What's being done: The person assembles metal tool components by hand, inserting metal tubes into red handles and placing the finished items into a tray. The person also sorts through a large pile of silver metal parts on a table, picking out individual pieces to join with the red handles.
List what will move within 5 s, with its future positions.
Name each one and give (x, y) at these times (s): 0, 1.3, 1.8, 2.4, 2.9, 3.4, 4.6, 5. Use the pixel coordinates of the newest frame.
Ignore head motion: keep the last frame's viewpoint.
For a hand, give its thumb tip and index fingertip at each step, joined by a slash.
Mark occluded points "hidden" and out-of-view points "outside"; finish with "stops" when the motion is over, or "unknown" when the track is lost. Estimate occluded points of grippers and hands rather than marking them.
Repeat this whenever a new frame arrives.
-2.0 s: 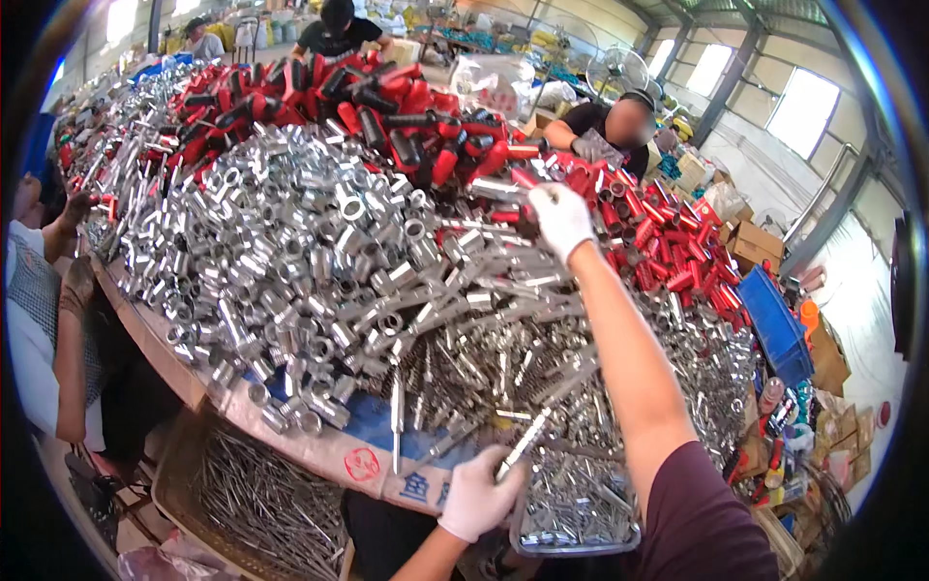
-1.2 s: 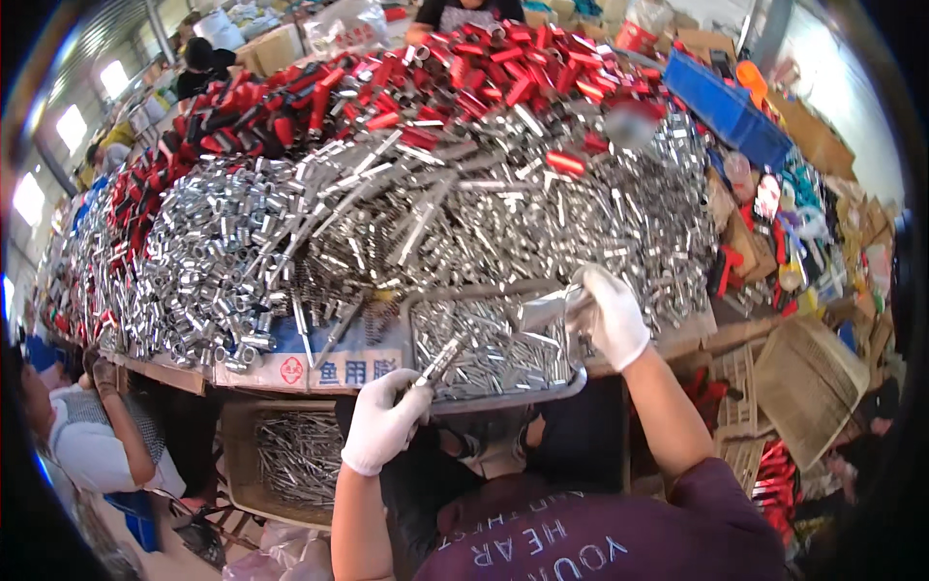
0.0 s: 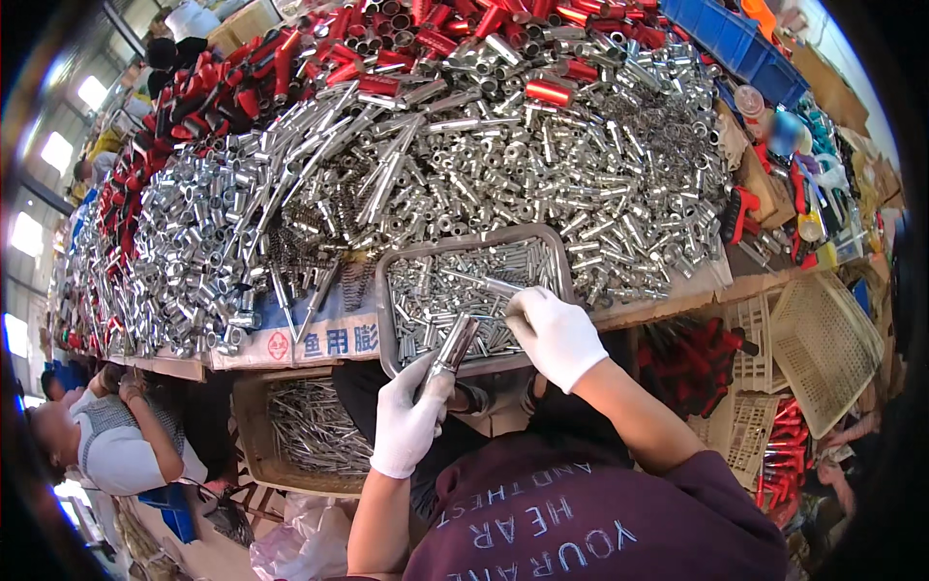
silver metal tube: (454, 349) (494, 331) (512, 302) (544, 292) (529, 304) (525, 307) (539, 303) (545, 311)
left hand: (445, 375)/(446, 356) (479, 368)/(472, 332) (515, 329)/(499, 311) (483, 302)/(475, 300) (474, 278)/(464, 288) (483, 282)/(479, 272) (521, 283)/(514, 286) (523, 285)/(518, 287)
right hand: (512, 322)/(515, 315) (478, 352)/(464, 316) (522, 291)/(483, 286) (555, 253)/(531, 267) (537, 260)/(512, 287) (534, 270)/(510, 294) (546, 260)/(519, 289) (553, 262)/(510, 265)

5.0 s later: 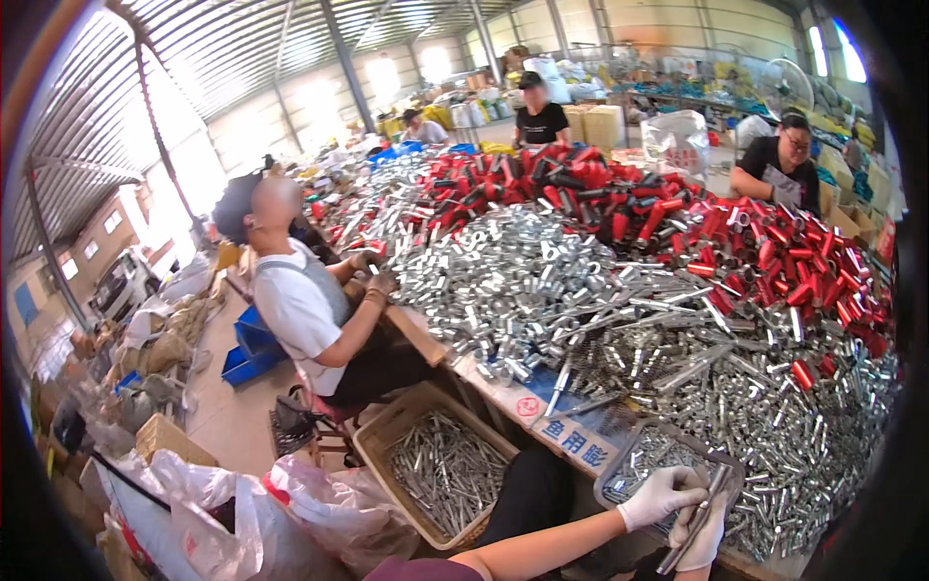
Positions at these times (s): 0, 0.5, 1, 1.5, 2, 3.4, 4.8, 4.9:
left hand: (703, 492)/(697, 492) (691, 501)/(684, 501) (690, 502)/(684, 501) (690, 501)/(683, 501) (689, 503)/(682, 503) (689, 492)/(682, 498) (715, 342)/(722, 320) (713, 304)/(723, 283)
right hand: (727, 489)/(702, 476) (717, 492)/(684, 480) (716, 491)/(684, 479) (715, 494)/(683, 481) (715, 494)/(682, 481) (718, 488)/(686, 473) (714, 495)/(691, 499) (714, 495)/(691, 496)

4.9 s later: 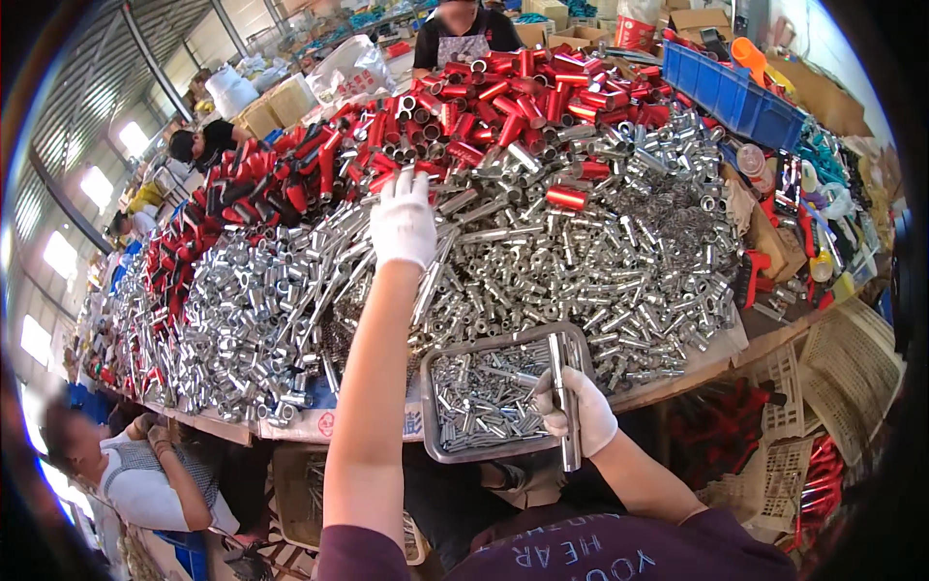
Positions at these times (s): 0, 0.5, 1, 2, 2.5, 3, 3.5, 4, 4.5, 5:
silver metal tube: (563, 402) (558, 415) (536, 429) (558, 445) (548, 448) (558, 445) (557, 447) (557, 449) stops
red metal sleeve: (430, 193) (502, 308) (494, 395) (536, 397) (517, 408) (540, 403) (542, 409) (537, 407) (535, 403) (532, 410)
red and black pistol-grip handle: (328, 163) (328, 163) (328, 163) (328, 163) (328, 163) (328, 163) (328, 163) (328, 163) (323, 206) (326, 184)
left hand: (424, 201)/(422, 175) (500, 311)/(494, 288) (502, 380)/(483, 377) (415, 357)/(407, 360) (501, 384)/(503, 375) (441, 256)/(438, 231) (343, 191)/(326, 199) (325, 187)/(310, 191) (311, 212)/(302, 213) (313, 199)/(322, 202)
right hand: (566, 370)/(541, 389) (555, 385)/(529, 410) (519, 444)/(509, 444) (524, 435)/(505, 421) (507, 447)/(494, 430) (524, 441)/(506, 425) (521, 439)/(506, 427) (520, 441)/(503, 424) stops

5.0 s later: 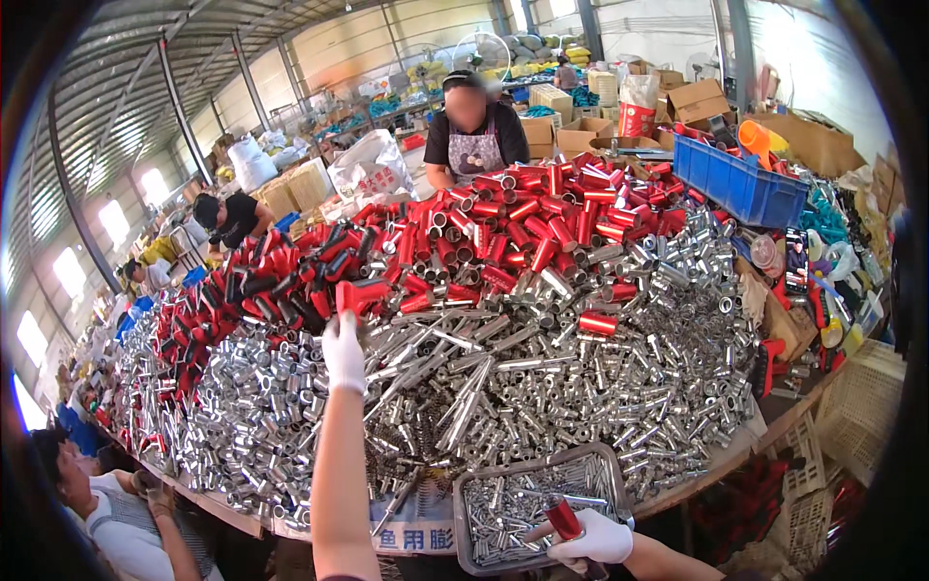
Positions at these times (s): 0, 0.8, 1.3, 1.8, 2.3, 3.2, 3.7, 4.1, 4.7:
silver metal tube: (589, 559) hidden hidden hidden outside (621, 572) hidden hidden hidden
red metal sleeve: (565, 521) (566, 535) (570, 537) (568, 538) (563, 559) (605, 519) (569, 547) (567, 550) (589, 547)
red and black pistol-grip handle: (359, 296) (499, 498) (522, 494) (530, 517) (527, 529) (537, 519) (531, 513) (530, 512) (531, 525)
left hand: (346, 312)/(355, 315) (536, 520)/(528, 503) (480, 512)/(456, 479) (538, 498)/(503, 517) (545, 521)/(528, 509) (530, 533)/(556, 496) (552, 507)/(516, 508) (548, 512)/(534, 502) (491, 556)/(550, 510)
right hand: (551, 554)/(531, 539) (551, 565)/(554, 542) (554, 556)/(565, 541) (558, 566)/(561, 546) outside (583, 554)/(565, 544) (559, 577)/(551, 569) outside/(543, 576) outside/(555, 579)

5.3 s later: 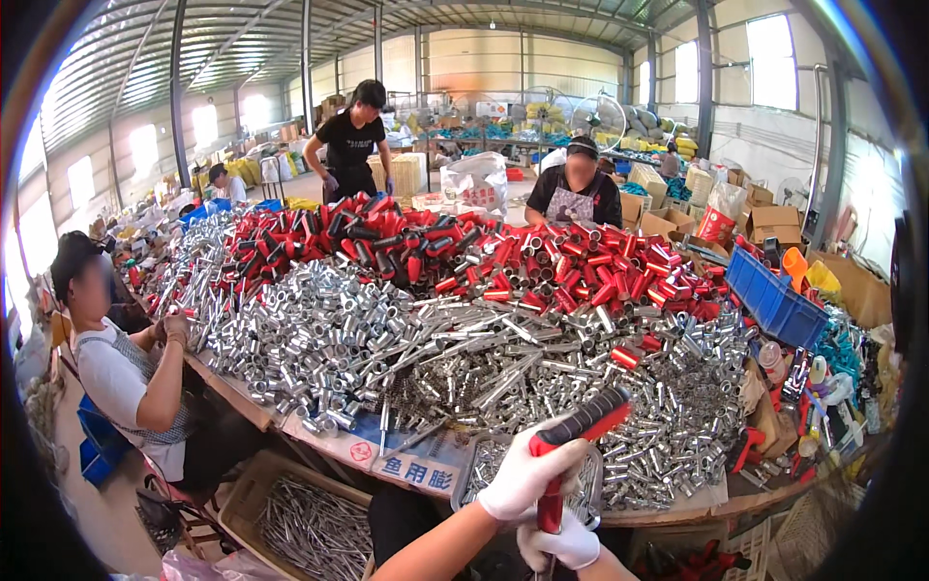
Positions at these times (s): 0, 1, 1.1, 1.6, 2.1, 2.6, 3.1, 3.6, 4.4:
silver metal tube: (543, 566) (534, 549) (533, 548) (540, 541) (553, 523) (557, 491) (559, 489) (560, 491) (552, 481)
red metal sleeve: (550, 513) (537, 501) (532, 514) (538, 507) (549, 489) (615, 495) (617, 497) (619, 499) (624, 491)
red and black pistol-grip handle: (578, 427) (566, 416) (566, 427) (568, 419) (557, 405) (658, 490) stops
dark coil spring: hidden hidden hidden hidden hidden hidden (472, 446) (509, 486) (507, 473)
left hand: (585, 444)/(591, 424) (560, 440)/(572, 411) (537, 448)/(578, 425) (548, 423)/(567, 437) (564, 415)/(564, 401) (442, 405)/(413, 380) (467, 442)/(480, 435) (509, 478)/(511, 484) (500, 453)/(509, 448)
right hand: (519, 541)/(509, 537) (507, 531)/(528, 544) (540, 552)/(529, 571) (529, 541)/(525, 552) (521, 529)/(523, 535) (562, 482)/(536, 480) (560, 484)/(538, 475) (561, 485)/(541, 477) (570, 473)/(551, 469)

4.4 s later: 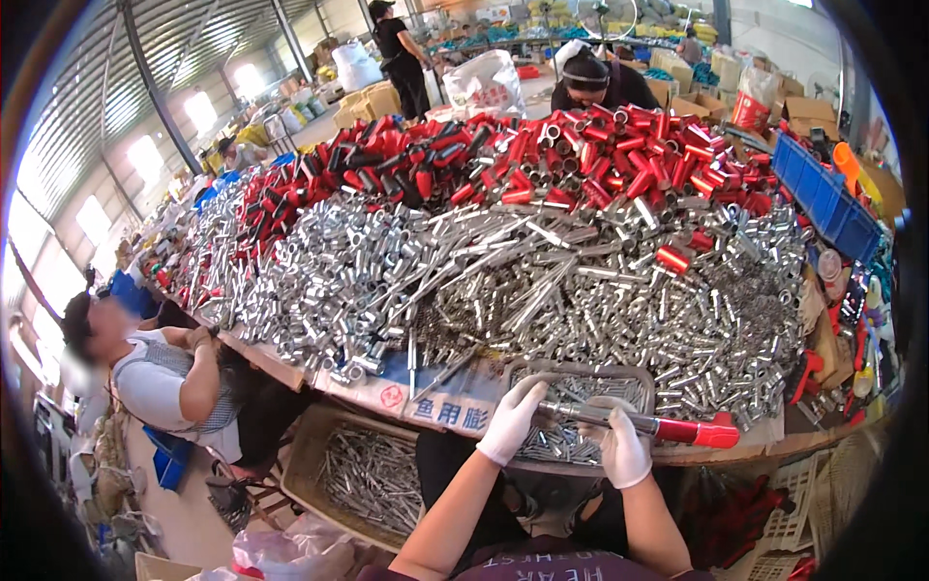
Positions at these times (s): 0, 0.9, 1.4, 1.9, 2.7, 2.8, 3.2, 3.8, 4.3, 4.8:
silver metal tube: (598, 417) (606, 422) (609, 420) (609, 422) (605, 431) (609, 428) (611, 424) (616, 425) (617, 429) (624, 432)
red metal sleeve: (676, 430) (666, 434) (669, 429) (670, 432) (668, 430) (671, 432) (673, 432) (675, 434) (677, 409) (680, 409)
red and black pistol-grip handle: (717, 431) (713, 435) (714, 429) (713, 433) (714, 420) (715, 427) (716, 430) (717, 433) (720, 391) (735, 383)
silver end cap: hidden hidden hidden hidden (556, 431) (554, 429) (558, 420) (566, 419) (565, 441) (576, 446)
left hand: (540, 385)/(551, 377) (398, 323)/(391, 307) (392, 317)/(388, 297) (371, 316)/(368, 305) (563, 448)/(583, 410) (562, 442)/(581, 399) (553, 427)/(558, 395) (560, 425)/(571, 381) (577, 461)/(582, 443) (588, 451)/(581, 441)
right hand: (617, 408)/(597, 401) (603, 418)/(585, 409) (602, 412)/(584, 403) (605, 415)/(587, 406) (579, 436)/(573, 421) (582, 436)/(577, 418) (585, 430)/(583, 414) (590, 426)/(586, 412) (590, 430)/(588, 428) (587, 432)/(589, 433)

